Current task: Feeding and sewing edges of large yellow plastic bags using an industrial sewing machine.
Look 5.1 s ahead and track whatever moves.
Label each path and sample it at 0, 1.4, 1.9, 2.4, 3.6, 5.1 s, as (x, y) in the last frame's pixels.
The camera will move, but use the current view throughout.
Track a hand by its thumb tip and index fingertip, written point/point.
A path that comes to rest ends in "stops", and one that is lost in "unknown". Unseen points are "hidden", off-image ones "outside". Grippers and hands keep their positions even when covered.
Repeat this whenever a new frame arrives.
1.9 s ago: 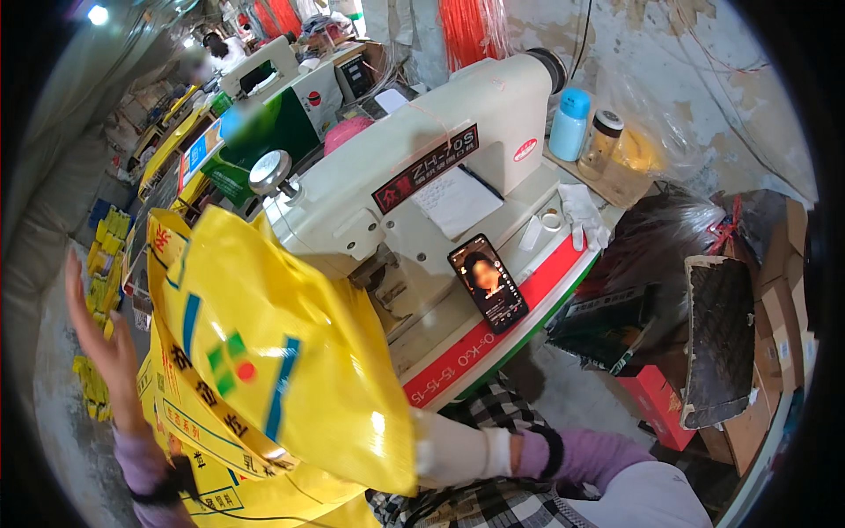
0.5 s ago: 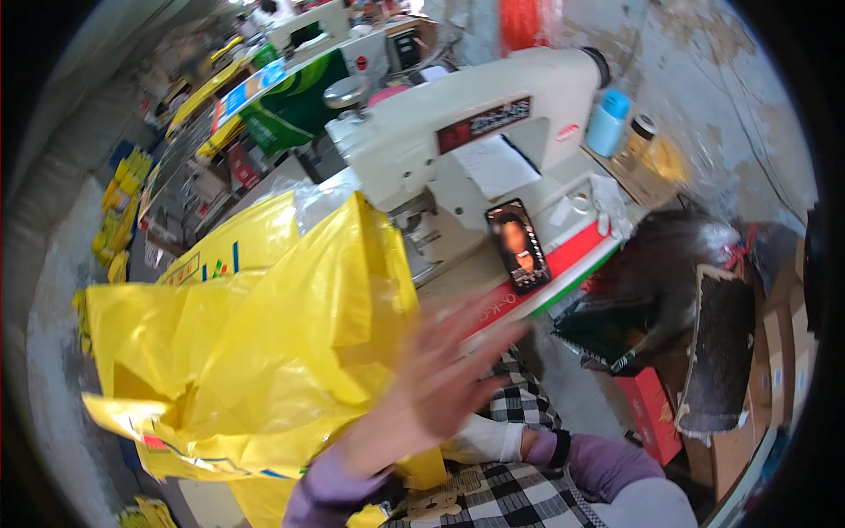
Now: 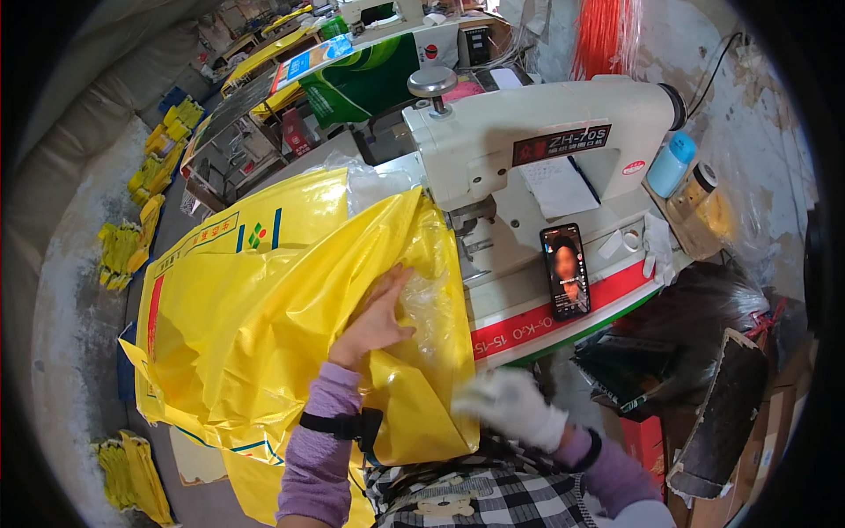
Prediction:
yellow plastic feed bag: (323, 343) (326, 347) (319, 356) (341, 312) (271, 338) (269, 509)
left hand: (415, 320)/(412, 271) (451, 286)/(448, 282) (457, 273)/(440, 265) (310, 445)/(302, 433) (225, 443)/(239, 449) outside
right hand: (458, 407)/(469, 393) (499, 400)/(479, 387) (467, 456)/(472, 449) (476, 385)/(473, 375) (384, 429)/(391, 428) (376, 478)/(350, 475)

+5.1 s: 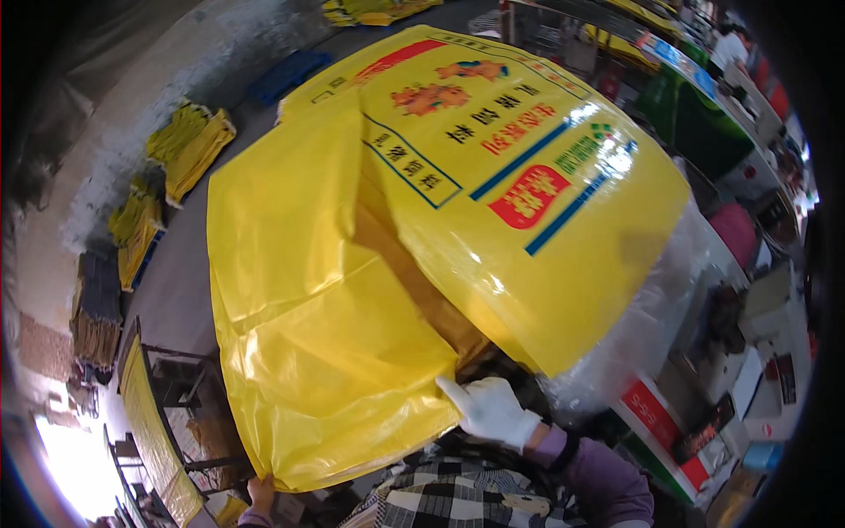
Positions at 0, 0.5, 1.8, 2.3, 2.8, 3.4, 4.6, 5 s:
yellow plastic feed bag: (317, 310) (345, 292) (370, 287) stops
yellow plastic feed bag: (508, 178) (508, 178) (508, 178) (520, 156) (515, 148) (509, 144) (498, 142) (454, 173)
left hand: (272, 471)/(270, 470) (331, 433)/(330, 439) (577, 346)/(588, 332) (606, 323)/(605, 323) (598, 314)/(599, 317) (571, 323)/(580, 321) (578, 300)/(549, 301) (362, 405)/(376, 402)
right hand: (465, 400)/(448, 375) (506, 328)/(507, 318) (618, 387)/(611, 372) (618, 375)/(628, 363) (615, 364)/(605, 375) (624, 381)/(621, 387) (559, 347)/(566, 325) (617, 297)/(610, 286)

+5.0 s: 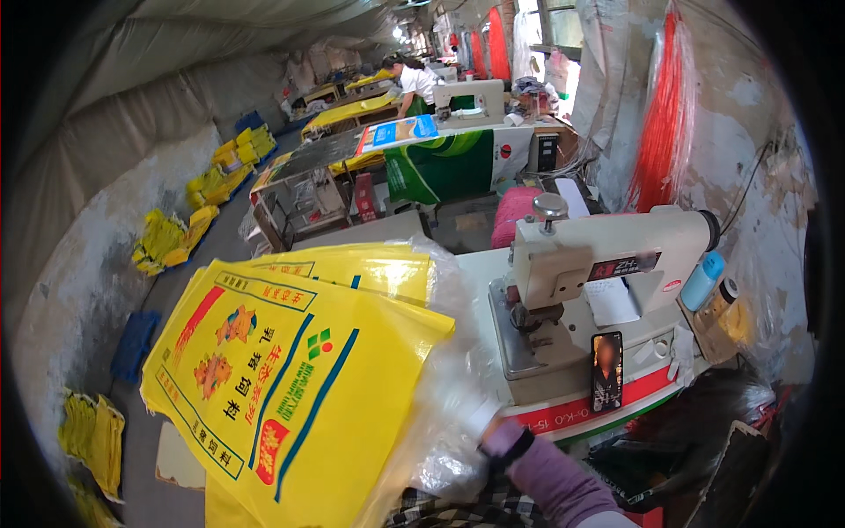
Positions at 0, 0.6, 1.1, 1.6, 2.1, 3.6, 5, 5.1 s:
yellow plastic feed bag: (277, 383) (294, 388) (266, 392) (406, 378) (406, 384) (378, 353) (411, 305) (385, 348)
left hand: outside outside outside (437, 269)/(449, 258) (483, 297)/(498, 297) (433, 521)/(403, 512) (492, 383)/(479, 371) (471, 506)/(461, 505)
right hand: (427, 383)/(418, 379) (469, 361)/(463, 355) (394, 392)/(377, 381) (551, 473)/(558, 452) (557, 516)/(559, 507) (477, 413)/(480, 395) (522, 419)/(536, 383) (517, 383)/(525, 345)

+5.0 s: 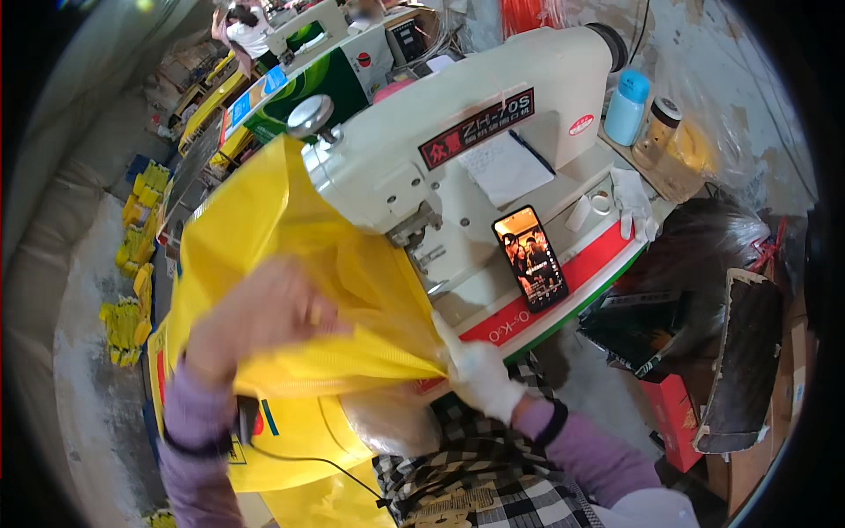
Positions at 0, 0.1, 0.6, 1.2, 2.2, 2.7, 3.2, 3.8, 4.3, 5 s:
yellow plastic feed bag: (297, 284) (299, 337) (304, 365) (309, 378) (294, 320) (249, 291) (258, 372) (253, 396) (272, 399) (267, 329)
left hand: (365, 360)/(355, 345) (438, 470)/(429, 471) (412, 483)/(422, 476) (481, 476)/(479, 469) (151, 400)/(143, 360) (64, 278)/(72, 291) (409, 400)/(411, 356) (413, 295)/(402, 270) (439, 470)/(446, 448) (195, 426)/(189, 415)
right hand: (452, 360)/(450, 315) (434, 317)/(424, 272) (483, 432)/(466, 420) (485, 448)/(481, 434) (442, 336)/(445, 339) (393, 429)/(389, 409) (439, 471)/(439, 464) (457, 472)/(449, 461) (489, 436)/(484, 428) (375, 415)/(380, 407)

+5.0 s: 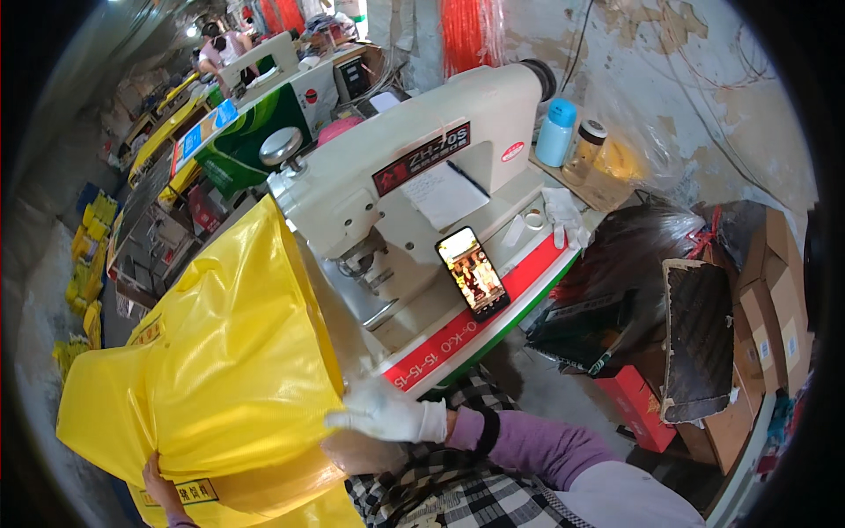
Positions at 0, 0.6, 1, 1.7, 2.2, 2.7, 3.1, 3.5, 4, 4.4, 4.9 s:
yellow plastic feed bag: (224, 363) (224, 436) (201, 469) outside outside outside outside outside outside stops
yellow plastic feed bag: (231, 495) (231, 495) (231, 495) (231, 495) (231, 495) (231, 495) (231, 495) (231, 495) (187, 425) (193, 412) (187, 413)
left hand: (161, 468)/(154, 457) outside outside/(322, 525) outside outside outside outside outside (347, 408)/(337, 408) (318, 414)/(321, 413) (279, 437)/(273, 430)
right hand: (341, 433)/(344, 426) (337, 504)/(317, 500) (321, 362)/(304, 336) (345, 457)/(344, 456) (337, 444)/(344, 437) (353, 425)/(361, 423) (377, 431)/(386, 429) (362, 470)/(368, 469) (387, 515)/(386, 505) (326, 410)/(330, 402) (307, 456)/(305, 432)

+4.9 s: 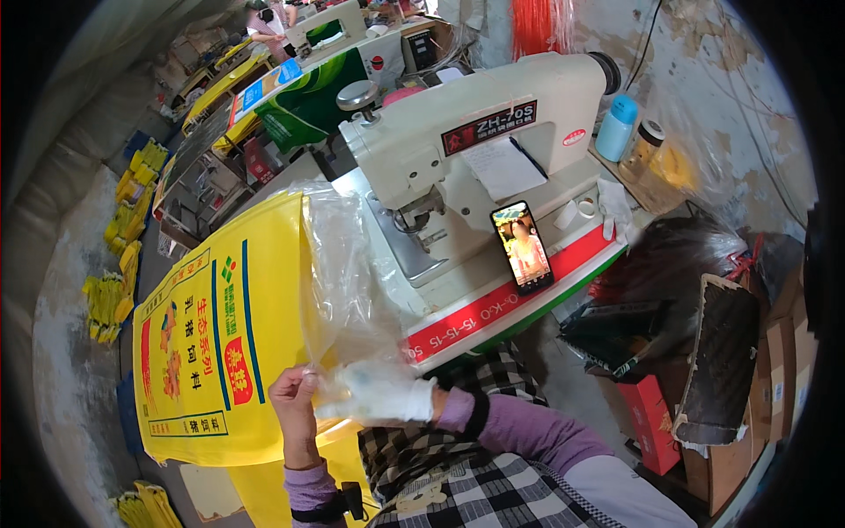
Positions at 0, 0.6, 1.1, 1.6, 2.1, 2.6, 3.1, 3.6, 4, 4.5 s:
yellow plastic feed bag: (224, 337) (227, 342) (233, 351) (243, 378) (242, 378) (235, 397) (346, 327) (357, 346) (326, 301) (286, 327)
left hand: (310, 375)/(305, 367) (300, 389)/(298, 400) (310, 460)/(303, 468) outside outside (293, 472)/(300, 456) (349, 212)/(361, 203) (370, 243)/(387, 237) (399, 428)/(422, 395) (406, 410)/(413, 413)
right hand: (334, 397)/(337, 374) (321, 415)/(308, 397) (331, 423)/(324, 405) (369, 289)/(382, 258) (336, 290)/(333, 284) (304, 415)/(293, 409) (528, 384)/(524, 360) (535, 417)/(522, 403) (470, 375)/(460, 350) (403, 367)/(395, 351)

